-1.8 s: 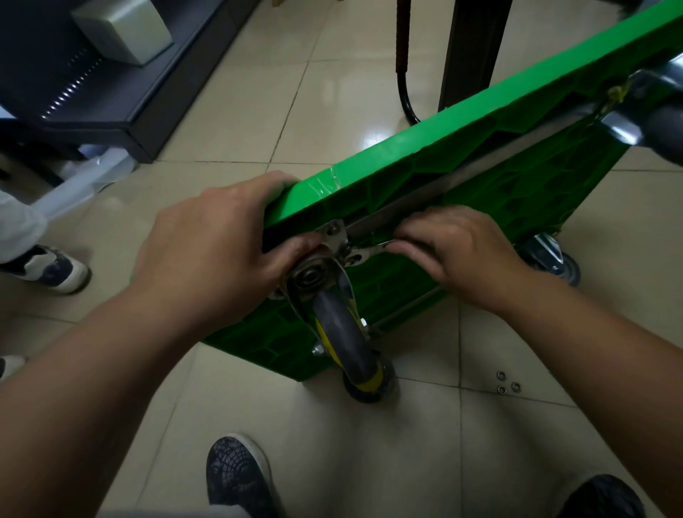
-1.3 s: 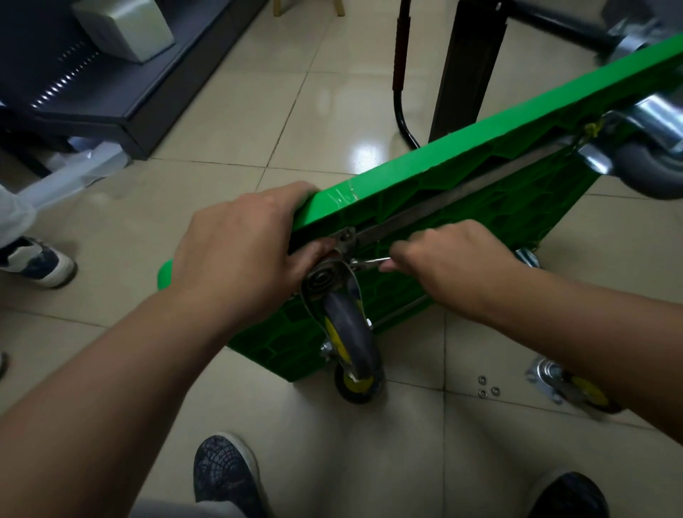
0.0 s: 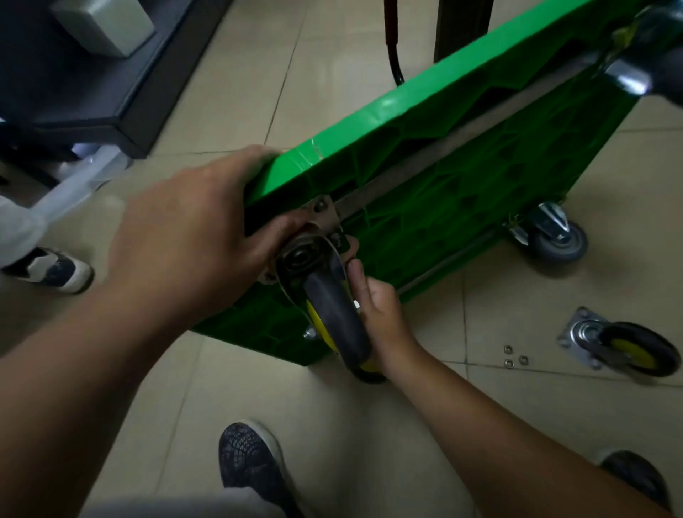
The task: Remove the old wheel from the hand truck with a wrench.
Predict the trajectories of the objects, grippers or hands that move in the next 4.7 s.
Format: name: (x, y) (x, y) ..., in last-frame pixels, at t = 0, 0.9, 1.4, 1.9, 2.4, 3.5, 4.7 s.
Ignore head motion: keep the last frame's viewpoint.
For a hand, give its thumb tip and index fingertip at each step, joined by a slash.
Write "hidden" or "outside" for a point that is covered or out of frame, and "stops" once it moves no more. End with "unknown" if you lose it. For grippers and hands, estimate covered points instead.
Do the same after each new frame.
silver open-end wrench: (351, 260) (345, 251) (354, 236) (413, 200) (348, 256) (378, 204) (344, 248)
left hand: (305, 205)/(284, 152) (289, 217)/(303, 131) (287, 213)/(302, 126) (295, 218)/(307, 130) (294, 211)/(297, 129) stops
right hand: (346, 260)/(342, 305) (328, 255)/(312, 295) (350, 241)/(406, 253) (379, 188)/(447, 219) (339, 259)/(337, 309) (348, 220)/(407, 195) (326, 291)/(314, 306)

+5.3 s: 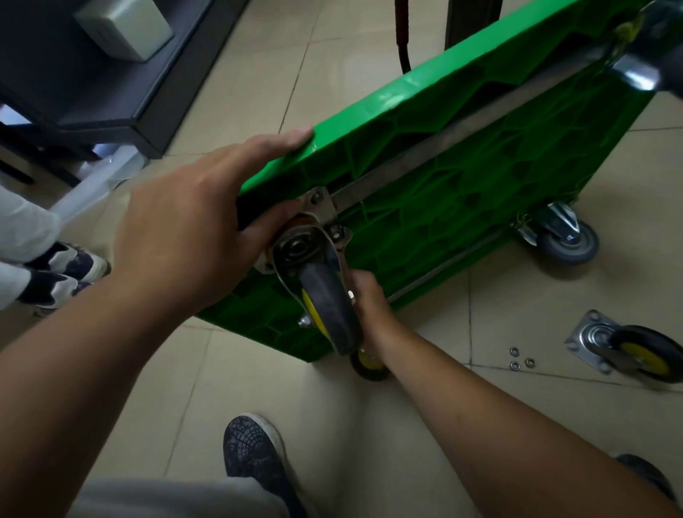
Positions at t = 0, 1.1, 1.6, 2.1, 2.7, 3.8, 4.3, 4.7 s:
silver open-end wrench: (345, 254) (390, 192) (348, 260) (351, 248) (376, 197) (351, 260) (387, 217) (402, 197)
right hand: (317, 262)/(312, 289) (399, 192)/(410, 241) (340, 271)/(320, 289) (354, 246)/(362, 280) (353, 215)/(405, 186) (327, 267)/(332, 289) (371, 225)/(397, 218) (411, 201)/(420, 212)

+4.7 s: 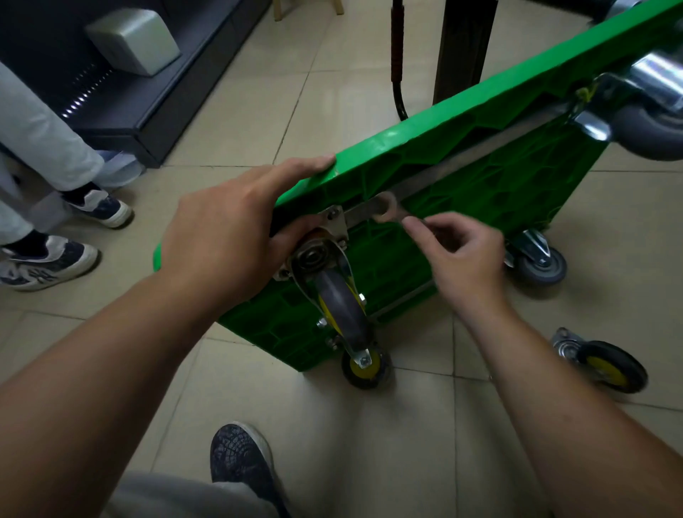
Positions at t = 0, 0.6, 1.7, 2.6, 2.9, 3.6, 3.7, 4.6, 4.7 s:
silver open-end wrench: (401, 216) (349, 260) (416, 238) (356, 256) (392, 210) (356, 269) (352, 269) (391, 217) (405, 222)
right hand: (409, 219)/(416, 229) (334, 290)/(322, 290) (416, 227)/(406, 239) (357, 261)/(365, 263) (362, 224)/(386, 204) (342, 280)/(337, 287) (340, 280)/(336, 287) (366, 231)/(389, 211) (382, 232)/(405, 218)

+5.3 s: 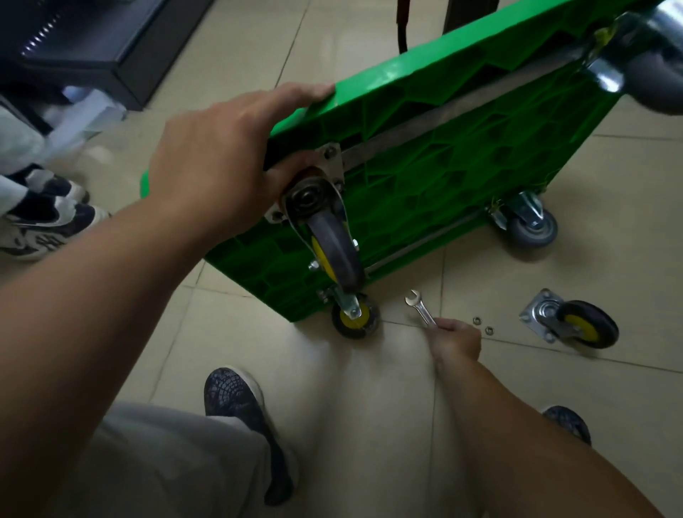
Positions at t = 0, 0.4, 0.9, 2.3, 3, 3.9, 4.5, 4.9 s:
silver open-end wrench: (427, 316) (424, 344) (419, 345) (397, 310) stops
right hand: (429, 322)/(431, 324) (428, 354)/(425, 346) (421, 352)/(426, 352) (329, 192)/(346, 191) (337, 190)/(345, 189) (334, 189)/(341, 196) (331, 193)/(344, 192) (338, 190)/(346, 193)

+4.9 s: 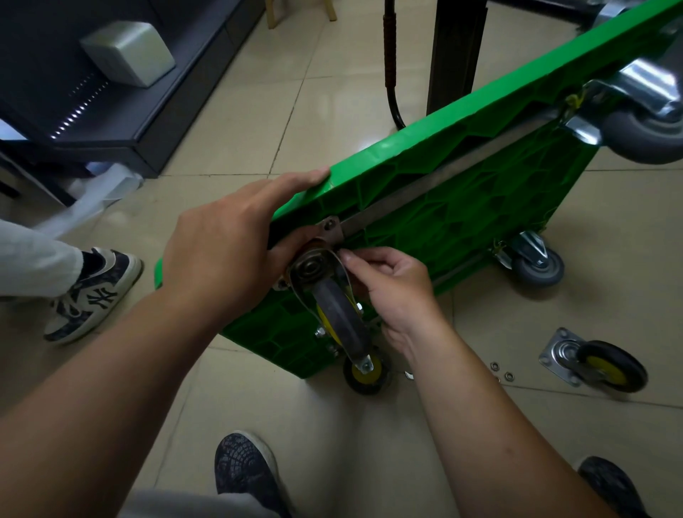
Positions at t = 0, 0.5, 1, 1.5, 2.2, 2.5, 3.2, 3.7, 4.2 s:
worn yellow-hub caster wheel: (334, 310) (334, 310) (334, 310) (334, 310) (334, 310) (334, 310) (334, 310) (334, 310) (333, 292)
small steel nut: (341, 252) (340, 253) (345, 250) (341, 254) (451, 359) (474, 392) (482, 397) hidden hidden
left hand: (315, 226)/(319, 166) (316, 227)/(318, 165) (314, 227)/(318, 165) (315, 226)/(319, 164) (313, 227)/(319, 167) (313, 226)/(315, 168) (314, 229)/(313, 168) (318, 230)/(323, 166) (292, 249)/(304, 173)
right hand: (341, 256)/(349, 257) (335, 259)/(347, 265) (348, 250)/(341, 266) (335, 260)/(348, 261) (441, 361)/(451, 363) (467, 394)/(475, 398) (472, 402)/(485, 402) (357, 256)/(358, 260) (312, 320)/(347, 303)

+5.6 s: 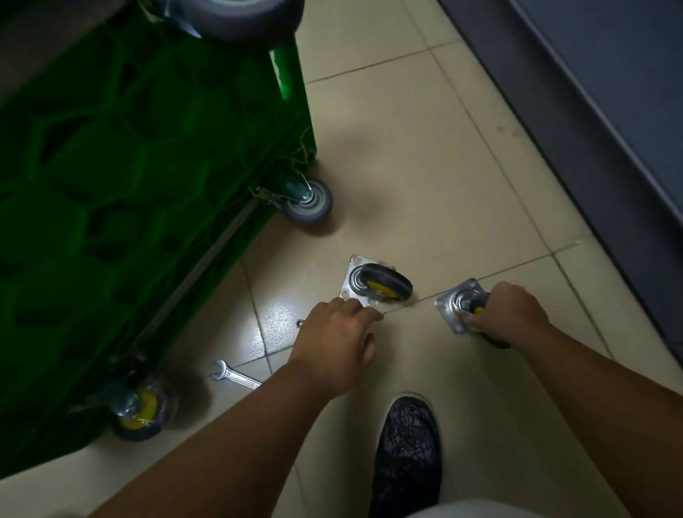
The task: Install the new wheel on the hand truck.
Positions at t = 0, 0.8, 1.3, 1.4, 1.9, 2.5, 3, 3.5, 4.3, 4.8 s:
shiny yellow-hub caster wheel: (375, 283) (352, 281) (23, 332) outside outside outside outside outside outside outside
left hand: (368, 340)/(375, 320) (226, 360)/(242, 339) outside outside unknown
right hand: (464, 324)/(492, 315) (346, 294)/(363, 278) outside unknown

